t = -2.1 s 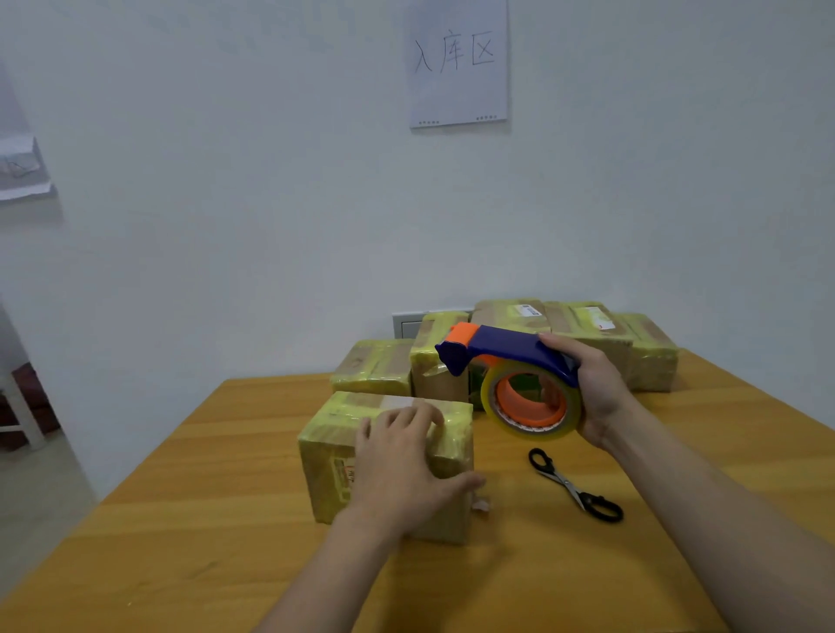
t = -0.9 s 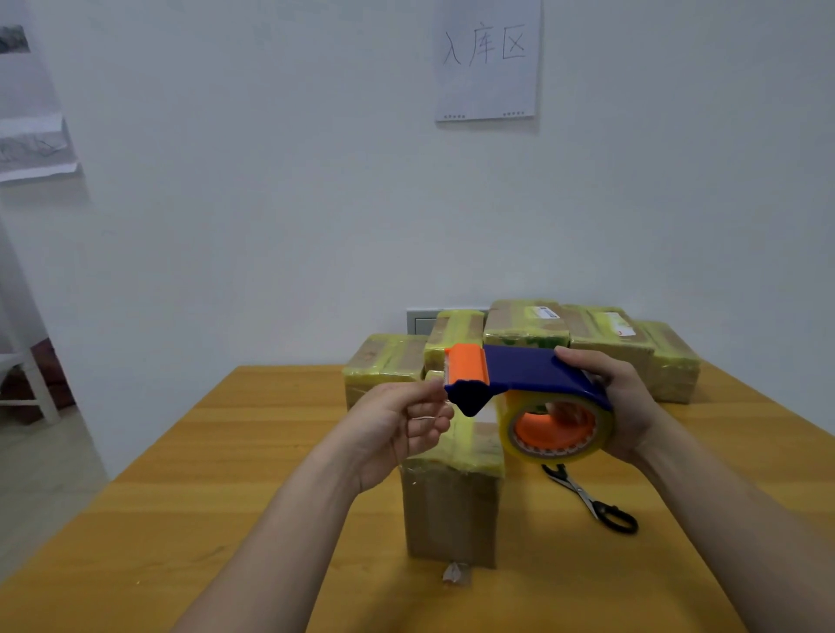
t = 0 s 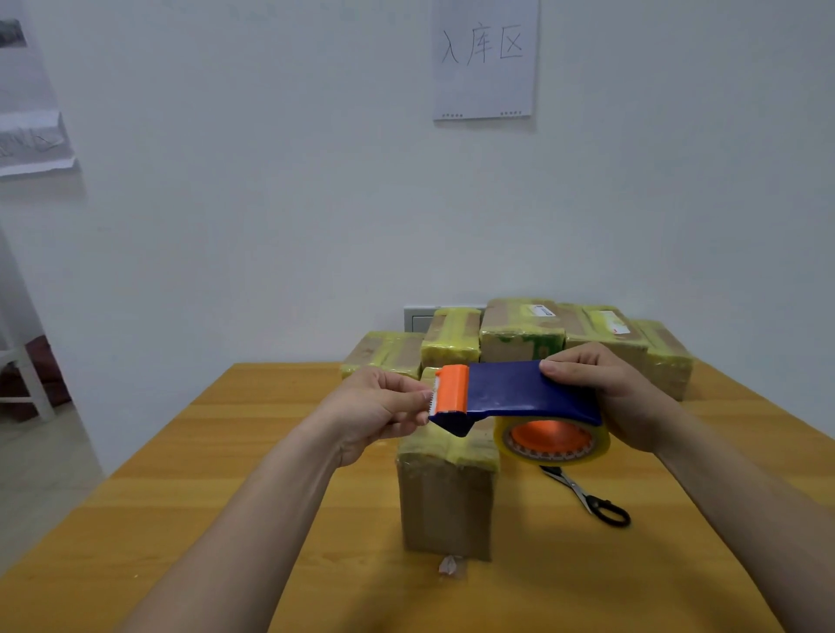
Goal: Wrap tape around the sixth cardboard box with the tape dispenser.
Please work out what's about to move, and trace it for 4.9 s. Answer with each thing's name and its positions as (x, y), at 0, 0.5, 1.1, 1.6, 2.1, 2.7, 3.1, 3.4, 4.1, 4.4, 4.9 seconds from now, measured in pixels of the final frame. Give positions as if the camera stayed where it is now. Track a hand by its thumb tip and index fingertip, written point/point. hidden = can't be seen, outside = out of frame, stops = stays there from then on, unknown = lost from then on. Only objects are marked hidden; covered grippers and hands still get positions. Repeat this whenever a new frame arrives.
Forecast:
blue and orange tape dispenser: (519, 402) (545, 421) (547, 444) (530, 448) (531, 449) (560, 458) (556, 457) (564, 453) (591, 457) (601, 461) (586, 461)
left hand: (430, 401)/(435, 404) (400, 421)/(402, 423) (421, 437)/(420, 437) (418, 441)/(417, 438) (449, 441)/(445, 405) (447, 453)/(447, 414) (471, 464)/(446, 424) (466, 461)/(443, 428) (490, 463)/(441, 427) stops
right hand: (539, 364)/(534, 397) (546, 378)/(553, 418) (525, 402)/(540, 420) (500, 413)/(524, 429) (502, 416)/(525, 430) (548, 430)/(563, 449) (541, 429)/(562, 449) (549, 427)/(568, 442) (578, 426)/(609, 453) (588, 433)/(619, 456) (551, 426)/(577, 437)

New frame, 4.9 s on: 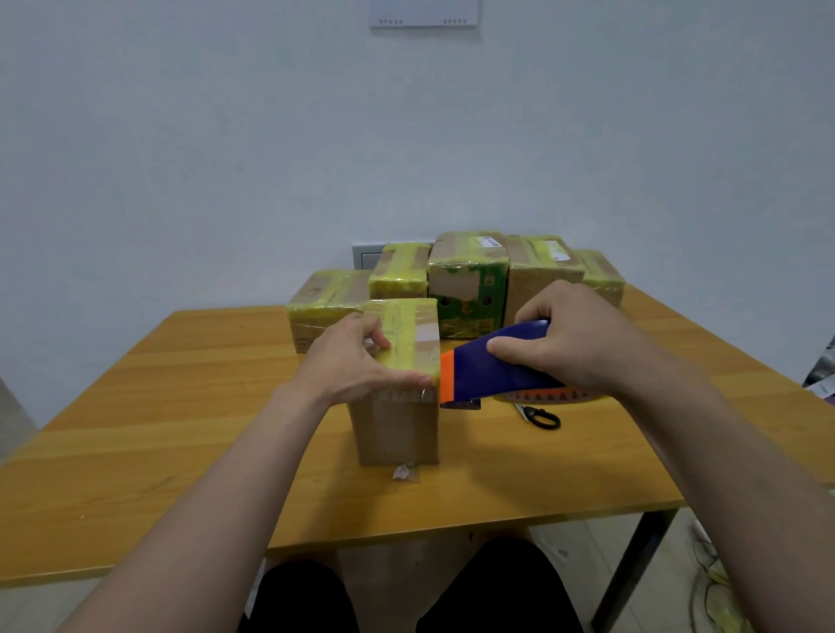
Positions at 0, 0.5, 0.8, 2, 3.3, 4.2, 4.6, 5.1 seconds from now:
blue and orange tape dispenser: (515, 365) (513, 367) (511, 369) (511, 398) (499, 369) (506, 370) stops
left hand: (430, 380)/(388, 350) (428, 380)/(387, 351) (429, 379)/(387, 350) (431, 378)/(386, 353) (446, 347)/(408, 320) (384, 379)/(399, 358) (395, 394)/(397, 364) (404, 379)/(398, 367)
right hand: (483, 336)/(508, 346) (485, 343)/(514, 356) (479, 352)/(513, 363) (476, 378)/(517, 389) (498, 369)/(512, 374) (413, 383)/(405, 361) (418, 386)/(406, 365) (422, 382)/(409, 361)

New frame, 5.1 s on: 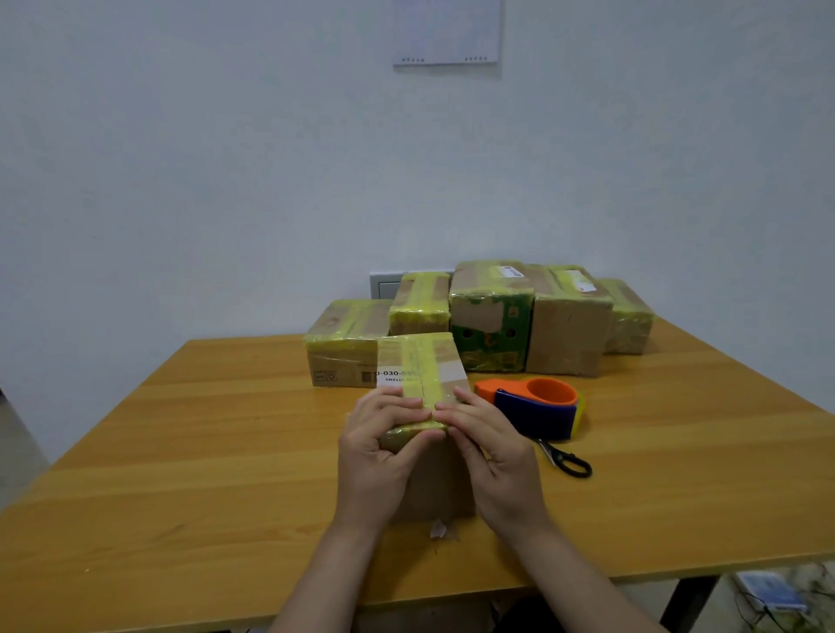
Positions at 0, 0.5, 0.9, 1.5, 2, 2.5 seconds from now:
cardboard box with yellow tape and white label: (424, 426) (426, 424) (429, 426) (394, 427) (239, 409) (258, 340)
left hand: (435, 424)/(428, 408) (388, 438)/(395, 411) (394, 440)/(398, 416) (392, 437)/(384, 417) (231, 420)/(222, 411) (241, 350)/(236, 335)
right hand: (453, 426)/(439, 403) (461, 429)/(447, 409) (466, 430)/(455, 411) (409, 438)/(408, 417) (243, 416)/(247, 399) (271, 360)/(253, 325)

